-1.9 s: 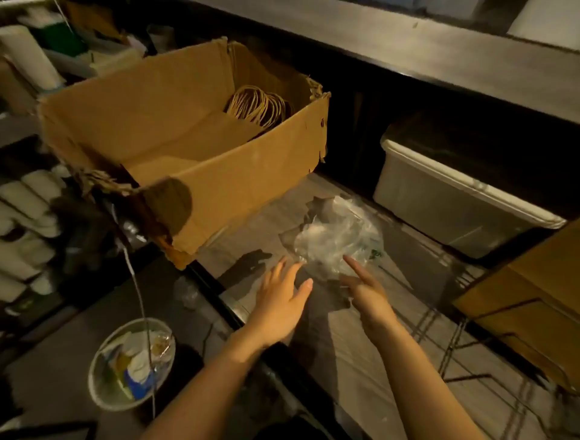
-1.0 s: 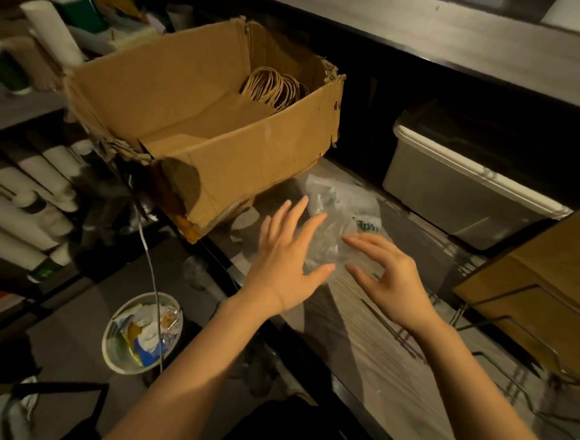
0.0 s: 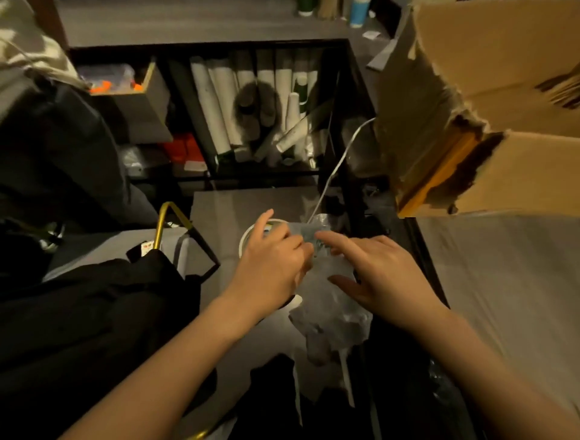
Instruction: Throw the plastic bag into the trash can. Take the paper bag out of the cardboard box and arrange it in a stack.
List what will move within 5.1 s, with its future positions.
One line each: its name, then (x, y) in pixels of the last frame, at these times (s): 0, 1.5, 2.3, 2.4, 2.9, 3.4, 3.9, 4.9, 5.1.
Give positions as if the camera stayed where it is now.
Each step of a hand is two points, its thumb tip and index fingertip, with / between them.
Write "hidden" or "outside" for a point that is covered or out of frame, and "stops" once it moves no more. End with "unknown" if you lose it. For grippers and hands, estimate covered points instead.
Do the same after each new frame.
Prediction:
clear plastic bag with green print: (326, 295) (317, 321) (317, 321) (315, 320) (313, 328) (307, 319) (269, 260) (266, 248) (277, 253)
left hand: (297, 273)/(299, 266) (274, 268)/(274, 260) (313, 342)/(312, 336) (308, 337)/(308, 342) (299, 319)/(300, 319) (303, 316)/(302, 313) (258, 238)/(256, 235) (267, 235)/(262, 223) (267, 222)/(264, 211)
right hand: (331, 284)/(323, 237) (302, 277)/(304, 264) (313, 367)/(316, 338) (317, 369)/(316, 341) (322, 328)/(329, 306) (315, 321)/(310, 305) (280, 252)/(276, 243) (274, 232)/(275, 223) (272, 220)/(275, 208)

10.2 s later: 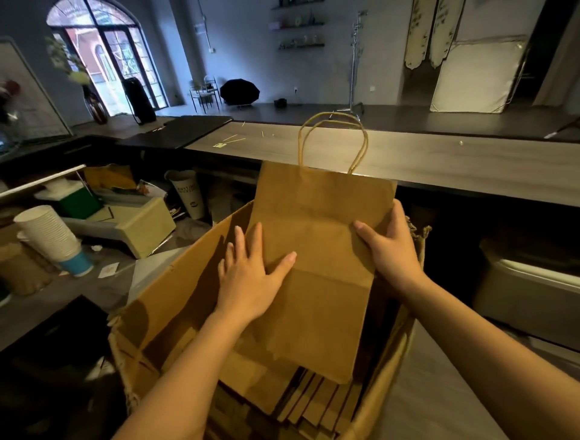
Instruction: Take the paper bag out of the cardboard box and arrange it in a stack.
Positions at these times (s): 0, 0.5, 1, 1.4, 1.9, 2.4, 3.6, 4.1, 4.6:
brown paper bag with handles: (315, 268) (377, 227) (497, 221) (542, 345) (486, 430) (468, 429) stops
left hand: (294, 252)/(256, 219) (373, 179)/(335, 120) (567, 148)/(541, 105) (487, 347)/(498, 285) (447, 419)/(439, 382) (441, 424)/(451, 385) (398, 306)/(405, 285) (377, 305)/(378, 274) (301, 281)/(304, 258)
right hand: (355, 218)/(372, 193) (455, 195)/(482, 184) outside outside (514, 405)/outside (509, 408)/(542, 367) (409, 306)/(382, 302) (388, 296)/(370, 280) (323, 300)/(314, 258)

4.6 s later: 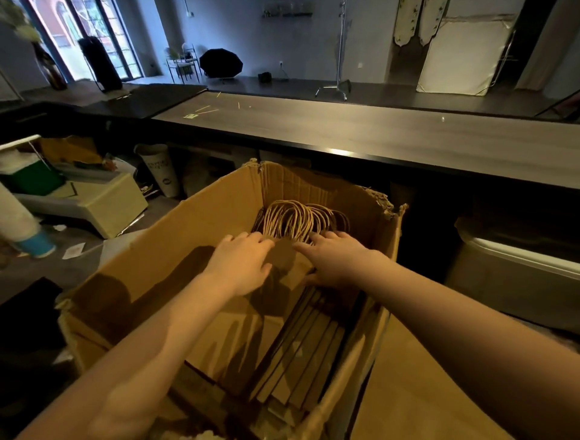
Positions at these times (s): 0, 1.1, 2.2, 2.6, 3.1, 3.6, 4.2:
brown paper bag with handles: (249, 318) (240, 318) (231, 307) (244, 267) (369, 262) (507, 318) (462, 406)
left hand: (275, 260)/(279, 237) (279, 276)/(278, 251) (250, 226)/(240, 195) (229, 213)/(206, 197) (320, 240)/(303, 170) (440, 309)/(468, 249) (400, 391)/(420, 354)
right hand: (297, 280)/(289, 237) (289, 254)/(282, 225) (277, 253)/(270, 239) (308, 196)/(307, 196) (450, 147)/(441, 155) (524, 238)/(565, 206) (482, 351)/(531, 309)

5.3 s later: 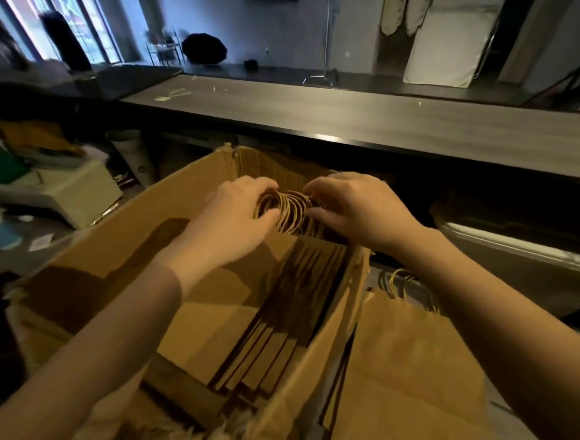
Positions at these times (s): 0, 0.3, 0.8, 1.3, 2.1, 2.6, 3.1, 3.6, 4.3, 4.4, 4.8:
brown paper bag with handles: (227, 304) (227, 304) (227, 304) (222, 300) (233, 259) (224, 248) (245, 228) (367, 228) (436, 364) (428, 374) (414, 395)
left hand: (282, 208)/(284, 178) (232, 232)/(231, 209) (243, 225)/(245, 205) (239, 229)/(236, 204) (189, 188)/(170, 190) (151, 177)/(159, 181) (192, 188)/(177, 175) (347, 204)/(312, 115) (400, 360)/(375, 284) (390, 369)/(364, 298) (382, 387)/(382, 328)
right hand: (302, 208)/(299, 185) (251, 228)/(246, 182) (271, 285)/(263, 226) (256, 240)/(247, 206) (286, 170)/(307, 146) (265, 192)/(277, 186) (278, 189)/(289, 160) (425, 208)/(442, 179) (466, 365)/(505, 339) (457, 378)/(498, 349) (444, 397)/(481, 370)

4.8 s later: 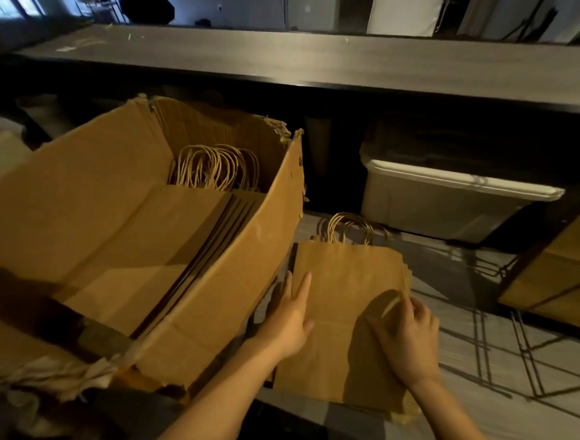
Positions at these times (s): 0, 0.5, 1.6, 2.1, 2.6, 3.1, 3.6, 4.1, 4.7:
brown paper bag with handles: (346, 322) (334, 308) stops
brown paper bag with handles: (145, 254) (145, 254) (145, 254) (133, 269) (126, 270) (140, 211) (153, 184) (245, 168) (346, 233)
left hand: (311, 317)/(310, 266) (300, 195)/(308, 140) (151, 192)/(156, 183) (154, 196)/(156, 186) (147, 200)/(151, 189) (138, 191)/(115, 172) (90, 154)/(82, 159) (165, 126)/(151, 111) (309, 221)/(302, 179)
right hand: (368, 318)/(402, 292) (291, 170)/(291, 167) (205, 242)/(198, 189) (176, 210)/(160, 163) (162, 206)/(170, 193) (181, 125)/(179, 119) (238, 95)/(227, 100) (338, 74)/(334, 81) (374, 200)/(427, 171)

